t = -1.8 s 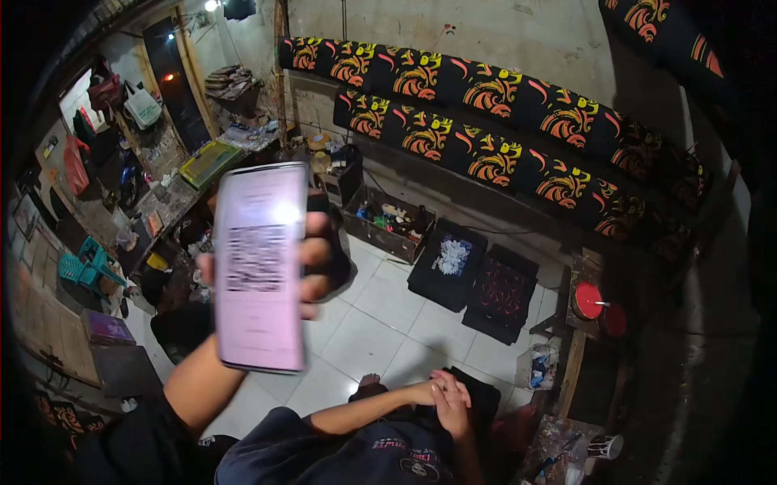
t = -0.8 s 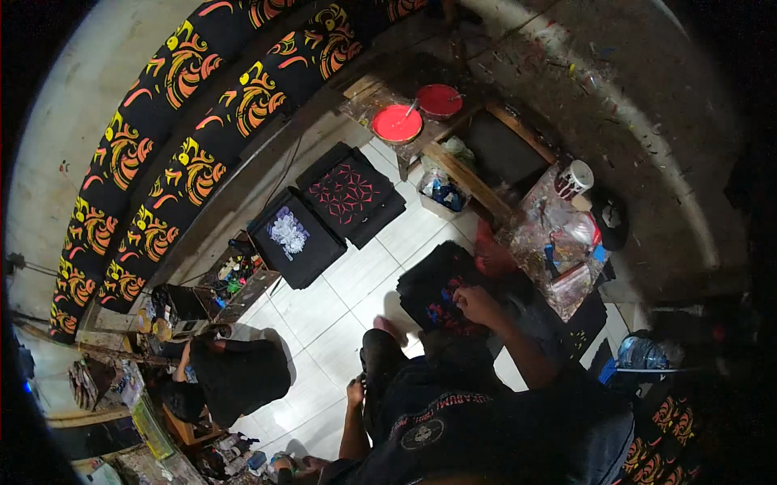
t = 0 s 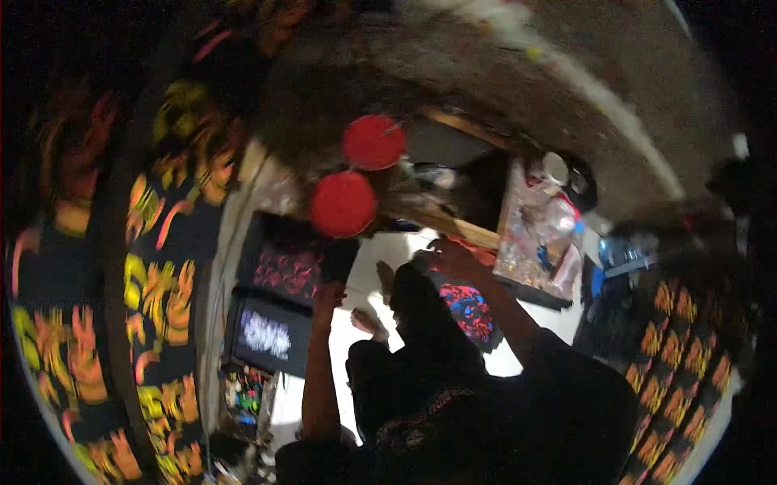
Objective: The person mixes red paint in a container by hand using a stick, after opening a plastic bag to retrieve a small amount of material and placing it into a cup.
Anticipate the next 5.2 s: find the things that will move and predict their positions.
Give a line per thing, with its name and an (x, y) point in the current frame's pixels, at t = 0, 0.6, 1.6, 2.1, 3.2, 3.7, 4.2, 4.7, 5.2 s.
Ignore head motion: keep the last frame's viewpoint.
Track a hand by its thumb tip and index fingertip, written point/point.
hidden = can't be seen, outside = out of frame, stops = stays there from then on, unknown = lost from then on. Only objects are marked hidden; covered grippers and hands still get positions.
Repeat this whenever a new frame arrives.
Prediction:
red and white pack of plastic bags: (556, 218) (556, 218) (546, 214) (550, 213) (546, 219) (547, 218) (556, 219) (547, 217) (538, 211)
left hand: (327, 290)/(335, 289) (349, 302)/(353, 297) (526, 236)/(524, 233) (534, 228)/(530, 226) (521, 243)/(520, 242) (527, 239)/(523, 236) (533, 239)/(526, 235) (531, 236)/(528, 234) (524, 214)/(513, 216)
right hand: (423, 257)/(427, 248) (547, 242)/(545, 246) (533, 246)/(533, 244) (531, 240)/(536, 239) (529, 250)/(537, 251) (524, 252)/(528, 255) (531, 252)/(535, 248) (518, 239)/(518, 243) (528, 234)/(526, 240)

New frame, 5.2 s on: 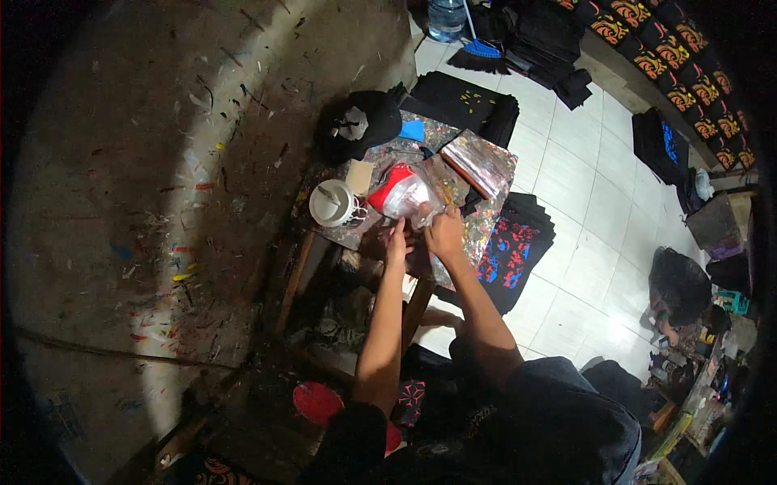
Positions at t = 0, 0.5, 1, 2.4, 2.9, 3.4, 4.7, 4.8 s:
clear plastic bag: hidden hidden hidden (486, 250) (473, 263) (429, 300) (423, 278) (418, 272)
left hand: (403, 215)/(405, 223) (408, 211)/(418, 214) (412, 207)/(419, 214) (398, 200)/(406, 200) (433, 248)/(436, 247) (398, 252)/(394, 246) (411, 227)/(407, 222) (392, 220)/(393, 218)
right hand: (430, 224)/(437, 223) (429, 206)/(436, 211) (438, 202)/(442, 208) (535, 207)/(531, 209) (483, 222)/(483, 221) (475, 258)/(470, 253) (417, 198)/(418, 197) (404, 200)/(406, 199)

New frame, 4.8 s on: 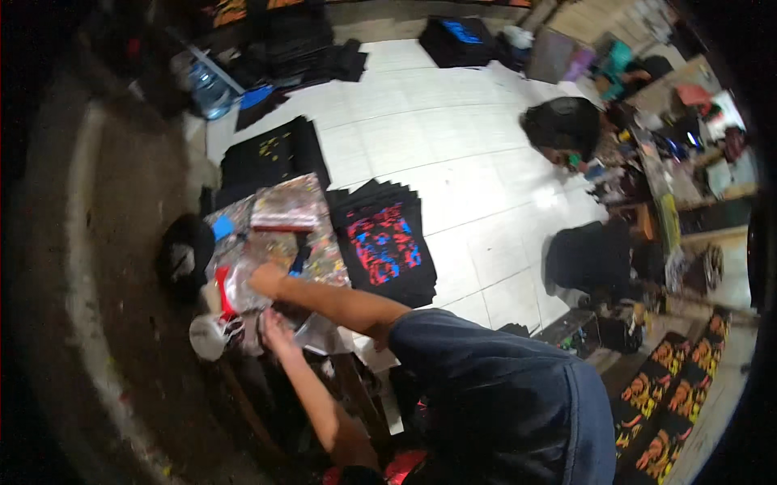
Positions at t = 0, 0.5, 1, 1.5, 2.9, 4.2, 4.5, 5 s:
red and white pack of plastic bags: (239, 289) (236, 289) (243, 284) (241, 283) (227, 341) hidden hidden hidden
clear plastic bag: (316, 333) (302, 338) (302, 326) (315, 313) (349, 392) (459, 391) (447, 400) (440, 394)
left hand: (260, 316)/(263, 311) (239, 313)/(257, 313) (238, 294)/(254, 284) (241, 285)/(257, 266) (290, 391)/(296, 379) (460, 400)/(460, 400) (444, 415)/(439, 416) (440, 410)/(428, 409)
right hand: (257, 291)/(259, 289) (254, 296)/(256, 295) (265, 295)/(264, 292) (278, 290)/(274, 282) (279, 300)/(292, 297) (319, 475)/(322, 463) (328, 472)/(332, 463) (331, 457)/(334, 453)

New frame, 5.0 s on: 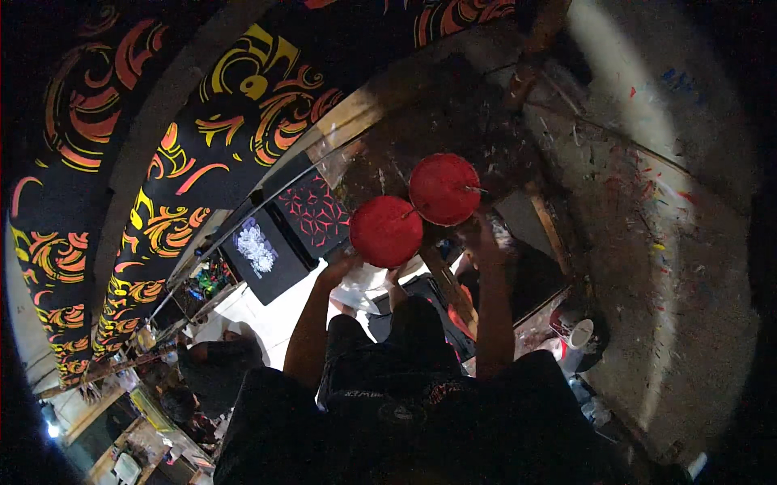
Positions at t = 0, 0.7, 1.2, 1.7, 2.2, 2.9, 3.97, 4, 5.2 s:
red paint bowl with spoon: (386, 232) (367, 254) (301, 335) (275, 450) (297, 479) outside outside outside (273, 459)
red paint bowl with spoon: (444, 189) (443, 188) (393, 254) (265, 389) (247, 449) outside (268, 478) (269, 475) (262, 456)
clear plastic bag: (361, 289) (368, 317) (349, 358) (321, 435) (326, 462) outside outside outside (298, 452)
left hand: (352, 267)/(363, 260) (344, 289)/(353, 281) (321, 347)/(331, 343) (308, 438)/(309, 432) (324, 468)/(323, 464) outside outside outside (291, 457)/(292, 454)
right hand: (476, 212)/(468, 203) (449, 228)/(453, 210) (433, 270)/(434, 251) (303, 365)/(298, 354) (254, 429)/(251, 420) (272, 477)/(270, 473) (276, 473)/(275, 467) (276, 470)/(275, 464) (251, 468)/(246, 468)

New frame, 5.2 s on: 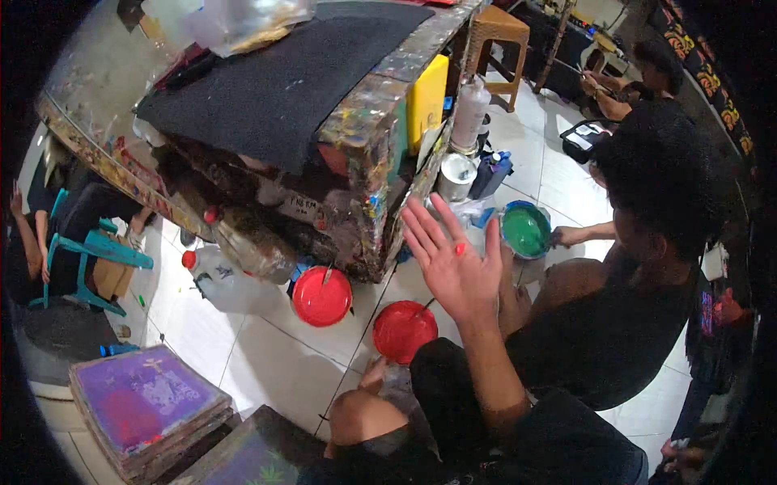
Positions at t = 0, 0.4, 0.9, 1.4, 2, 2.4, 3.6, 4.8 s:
red paint bowl with spoon: (404, 331) (405, 315) (405, 315) (405, 315) (405, 315) (405, 315) (413, 312) (433, 276)
clear plastic bag: (398, 390) (397, 376) hidden hidden hidden hidden (409, 383) (362, 331)
left hand: (350, 383)/(351, 382) (349, 374)/(348, 373) (330, 361)/(324, 361) (334, 354)/(322, 352) (335, 363)/(320, 357) (325, 360)/(310, 355) (306, 356)/(305, 352) (374, 321)/(370, 326)
right hand: (495, 217)/(430, 198) (478, 186)/(403, 143) (438, 178)/(376, 167) (451, 169)/(382, 155) (470, 175)/(428, 163) (446, 179)/(425, 164) (457, 259)/(439, 294) (522, 142)/(521, 132)

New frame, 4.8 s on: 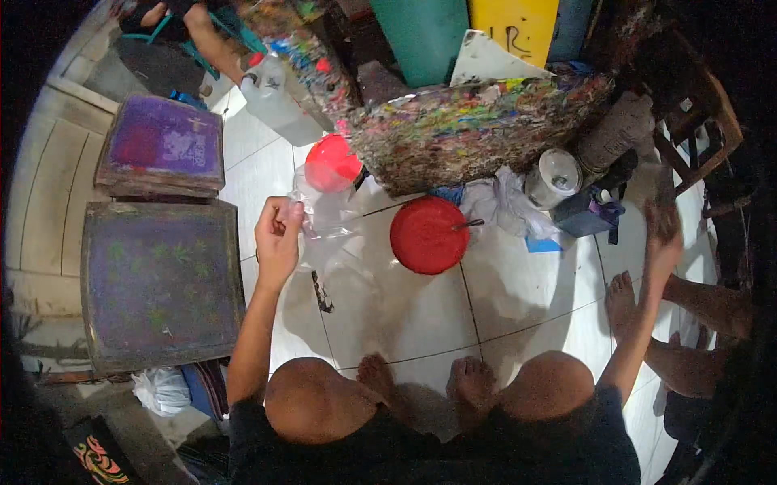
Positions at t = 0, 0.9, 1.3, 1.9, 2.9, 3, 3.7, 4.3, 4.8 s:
clear plastic bag: (323, 218) (349, 275) stops
clear plastic bag: (328, 236) (439, 333) (451, 356) (479, 345) (491, 357) (469, 365) (476, 353) (469, 305) (474, 293)
roll of tape: hidden (501, 307) (501, 307) (501, 307) (496, 308) (497, 309) (494, 308) (481, 322) (486, 320)
left hand: (300, 207)/(299, 210) (429, 331)/(435, 302) (451, 329)/(445, 295) (486, 330)/(489, 312) (477, 307)/(479, 308) (481, 316)/(481, 316) (480, 311)/(481, 311) (457, 271)/(473, 273) (478, 321)/(473, 284)
right hand: (644, 215)/(653, 205) (470, 328)/(473, 324) (470, 330)/(471, 327) (516, 332)/(506, 327) (508, 315)/(509, 313) (508, 312)/(503, 309) (512, 315)/(498, 312) (501, 325)/(494, 328) (510, 321)/(494, 316)

